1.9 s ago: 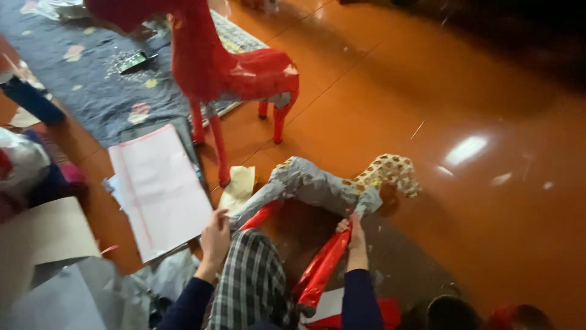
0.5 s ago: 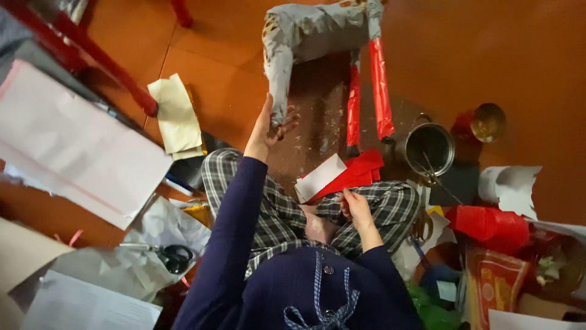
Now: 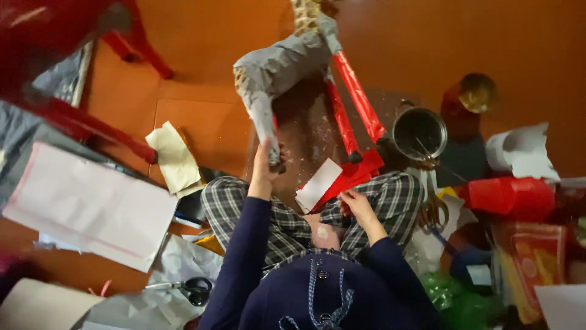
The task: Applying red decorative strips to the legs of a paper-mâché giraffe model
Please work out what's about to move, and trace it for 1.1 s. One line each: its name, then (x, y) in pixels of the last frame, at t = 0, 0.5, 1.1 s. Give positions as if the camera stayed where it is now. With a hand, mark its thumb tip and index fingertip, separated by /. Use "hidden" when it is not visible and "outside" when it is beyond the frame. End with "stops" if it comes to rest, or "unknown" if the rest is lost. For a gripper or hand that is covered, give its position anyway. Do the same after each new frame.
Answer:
left hand: (270, 137)/(271, 138) (293, 186)/(293, 184) (301, 192)/(298, 189)
right hand: (339, 192)/(338, 196) (357, 189)/(355, 199) (435, 221)/(432, 223)

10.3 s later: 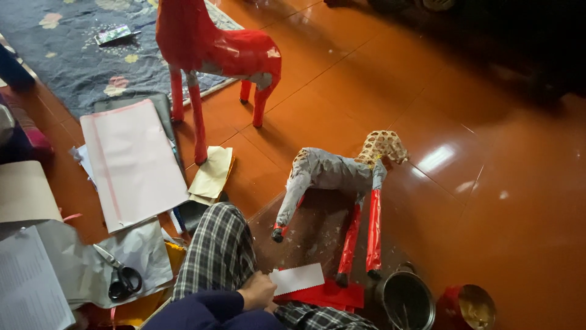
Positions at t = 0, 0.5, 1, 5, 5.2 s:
left hand: (272, 298)/(267, 296) (272, 293)/(271, 295) (306, 269)/(311, 264) (282, 261)/(277, 267) (281, 261)/(281, 266)

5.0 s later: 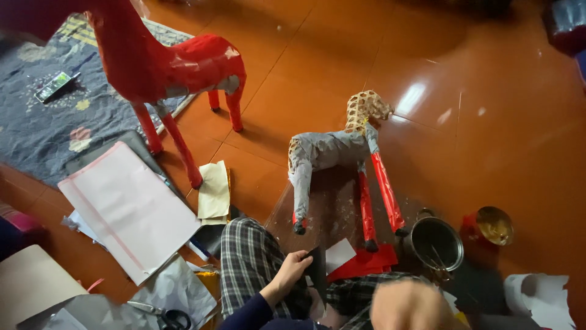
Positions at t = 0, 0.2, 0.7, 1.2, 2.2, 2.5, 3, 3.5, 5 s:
grey paper-mâché giraffe model with red legs: (330, 149) (330, 149) (330, 149) (330, 149) (330, 149) (331, 148) (331, 148) (319, 161) (318, 165)
small black paper sheet: (317, 270) (316, 265) (327, 264) (328, 269) (304, 229) (295, 207) (292, 207) (304, 234) (301, 241)
left hand: (313, 258)/(310, 265) (311, 258)/(313, 263) (312, 253)/(312, 248) (310, 258)/(301, 249) (289, 220)/(298, 229) (282, 219)/(297, 217) (303, 211)/(301, 213) (311, 215)/(297, 211) (313, 217)/(297, 210)
right hand: outside/(399, 329) (326, 259)/(326, 248) (343, 255)/(345, 248) (333, 260)/(333, 258) (319, 238)/(326, 208) (300, 219)/(304, 218) (301, 191)/(312, 184) (293, 208)/(307, 195) (306, 226)/(309, 225)

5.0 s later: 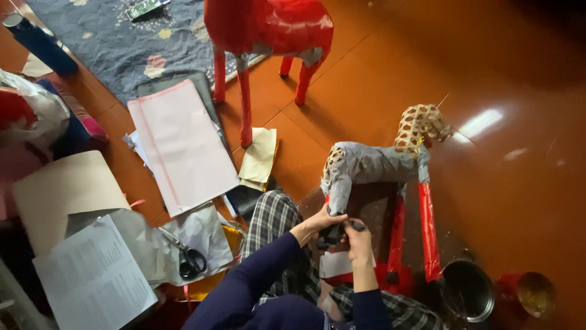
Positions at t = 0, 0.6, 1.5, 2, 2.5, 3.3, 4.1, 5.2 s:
grey paper-mâché giraffe model with red legs: (374, 164) (375, 166) (378, 164) (391, 169) (400, 173) (387, 161) stops
small black paper sheet: (333, 233) (332, 231) (333, 225) (335, 218) (337, 216) (337, 210) stops
long red strip with white backing: hidden hidden hidden hidden hidden hidden (336, 274) (368, 277)
left hand: (353, 214)/(336, 201) (352, 217)/(335, 205) (345, 215)/(339, 212) (341, 206)/(337, 207) (341, 200)/(341, 205) (342, 172)/(332, 162) (340, 279)/(365, 272) (344, 281)/(348, 278)
right hand: (343, 220)/(346, 221) (341, 218)/(353, 210) (369, 246)/(369, 239) outside outside outside (365, 271)/(367, 266) (398, 285)/(398, 281)

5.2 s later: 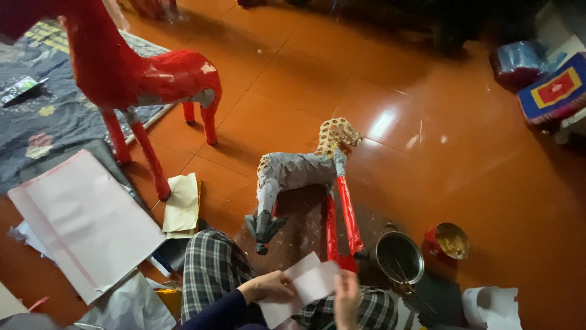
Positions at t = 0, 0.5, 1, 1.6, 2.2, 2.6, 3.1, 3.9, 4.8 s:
long red strip with white backing: (313, 282) (311, 317) (301, 327) (305, 310) (409, 276) (405, 303) (372, 245) (308, 246) (304, 230)
long white-backed paper strip: (282, 303) hidden hidden outside outside stops
left hand: (292, 295)/(295, 290) (295, 319)/(298, 310) (299, 317)/(302, 314) (290, 294)/(297, 286) (287, 291)/(292, 279) (270, 274)/(271, 267) (255, 251)/(252, 249) (256, 224)/(259, 229) (255, 232)/(251, 232)

